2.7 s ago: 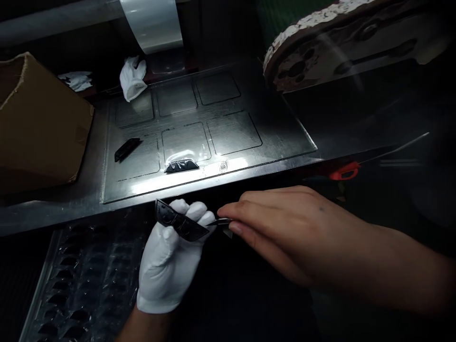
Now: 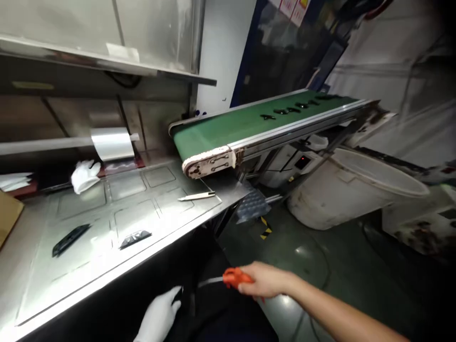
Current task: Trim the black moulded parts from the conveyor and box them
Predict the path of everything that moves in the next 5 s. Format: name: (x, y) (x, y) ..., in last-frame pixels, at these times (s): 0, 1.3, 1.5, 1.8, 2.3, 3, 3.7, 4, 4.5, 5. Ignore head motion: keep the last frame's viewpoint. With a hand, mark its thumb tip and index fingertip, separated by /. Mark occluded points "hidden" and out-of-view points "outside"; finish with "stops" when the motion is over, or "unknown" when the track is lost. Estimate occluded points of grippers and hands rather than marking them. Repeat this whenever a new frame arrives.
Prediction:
cream-handled trimming knife: (197, 197) (197, 197) (197, 197) (197, 197) (188, 191) (167, 218) (192, 192) (200, 193) stops
orange air blow gun: (235, 277) (241, 210) stops
black moulded part: hidden (126, 254) (130, 221) stops
black moulded part: (135, 238) (135, 238) (135, 238) (135, 238) (135, 238) (135, 238) (124, 262) (129, 310) outside hidden
right hand: (243, 293)/(236, 290) (143, 240)/(144, 242) (142, 217)/(145, 219) (145, 215)/(148, 215) (187, 193)/(183, 192) (167, 211)/(164, 212) (197, 196)/(193, 189) (150, 282)/(144, 289) outside (162, 303)/(165, 302)

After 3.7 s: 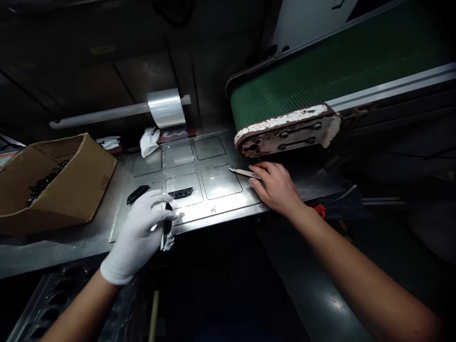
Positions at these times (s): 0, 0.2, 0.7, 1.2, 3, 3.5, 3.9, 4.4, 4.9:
cream-handled trimming knife: (247, 173) (257, 176) stops
black moulded part: (167, 233) (166, 278) outside outside hidden hidden hidden hidden hidden
black moulded part: hidden hidden hidden hidden outside outside (218, 210) (189, 274) (192, 277)
curved black plastic sprue: hidden hidden hidden hidden hidden hidden (236, 205) (203, 269) (206, 269)
left hand: (170, 223)/(176, 223) (162, 265)/(169, 262) outside outside unknown
right hand: (252, 181)/(249, 170) (182, 271)/(180, 268) (151, 329)/(155, 316) (201, 270)/(205, 266) outside outside (240, 196)/(245, 196) (198, 276)/(210, 275) (200, 269)/(212, 277)

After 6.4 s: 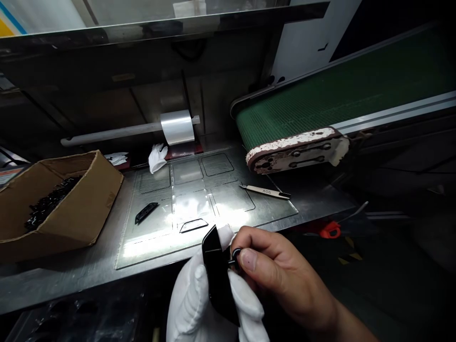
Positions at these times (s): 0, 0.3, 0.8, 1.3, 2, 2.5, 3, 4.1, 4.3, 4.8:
black moulded part: (217, 274) (219, 276) (227, 277) (230, 275) (228, 274) (227, 273) (221, 250) (222, 279) (208, 280) (196, 287)
curved black plastic sprue: (236, 256) (237, 259) (247, 262) (249, 264) (247, 263) (245, 263) (236, 257) (236, 266) (223, 266) outside
left hand: (194, 273)/(212, 237) (195, 273)/(224, 248) (207, 269)/(230, 246) (218, 258)/(240, 249) (228, 262)/(245, 246) (213, 255)/(238, 241) (197, 242)/(233, 244) (235, 293)/(229, 262) (226, 298)/(224, 267) unknown
right hand: (238, 252)/(241, 272) (240, 258)/(242, 273) (250, 265)/(248, 278) (253, 263)/(252, 280) (248, 259)/(250, 279) (245, 261)/(249, 280) (235, 264)/(230, 264) (229, 276)/(228, 274) (212, 278)/(218, 276) outside/(7, 201)

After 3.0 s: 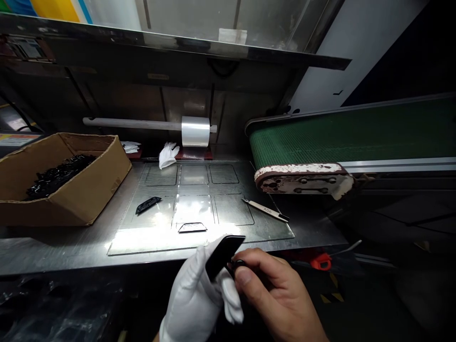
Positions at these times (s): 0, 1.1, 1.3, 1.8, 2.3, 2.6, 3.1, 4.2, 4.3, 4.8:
cream-handled trimming knife: (266, 210) (266, 210) (266, 210) (266, 210) (262, 211) (268, 294) (239, 302) (229, 309) (234, 299) (251, 280)
black moulded part: (223, 256) (218, 285) (204, 283) (192, 289) (179, 295) (208, 306) (214, 310) (208, 302) (208, 301) (216, 308)
curved black plastic sprue: (239, 265) (234, 275) (221, 272) (40, 155) hidden hidden hidden hidden hidden hidden
left hand: (200, 244)/(234, 253) (229, 301)/(226, 271) (222, 304)/(221, 275) unknown
right hand: (237, 272)/(231, 271) (226, 284)/(225, 282) (209, 282)/(213, 283) (35, 164)/(43, 165) (264, 207)/(257, 204) (256, 284)/(239, 269) (230, 310)/(217, 306) (229, 324)/(210, 309) (235, 314)/(218, 304) (239, 291)/(222, 273)

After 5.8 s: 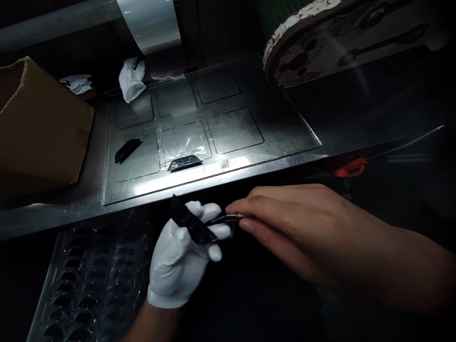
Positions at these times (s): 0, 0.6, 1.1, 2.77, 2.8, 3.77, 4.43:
cream-handled trimming knife: (235, 218) (220, 226) (223, 226) hidden hidden (285, 128) (285, 128)
black moulded part: (192, 222) (175, 225) (175, 230) hidden hidden (212, 234) (181, 189)
left hand: (189, 224)/(199, 204) (170, 229)/(177, 210) (184, 236)/(180, 214) unknown
right hand: (246, 227)/(241, 229) (234, 227)/(226, 228) (237, 230)/(229, 231) unknown

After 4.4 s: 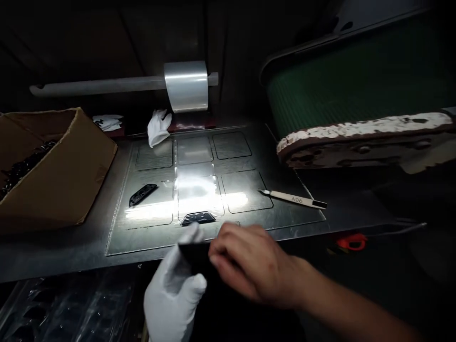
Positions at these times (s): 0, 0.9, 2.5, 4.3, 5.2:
black moulded part: (198, 219) (198, 219) (186, 254) hidden hidden
black moulded part: (196, 256) (193, 200) (193, 200) (196, 199) hidden
right hand: (215, 251)/(215, 251) (247, 204)/(240, 203) (286, 235)/(275, 220) (236, 275)/(231, 278) (432, 265)/(392, 261)

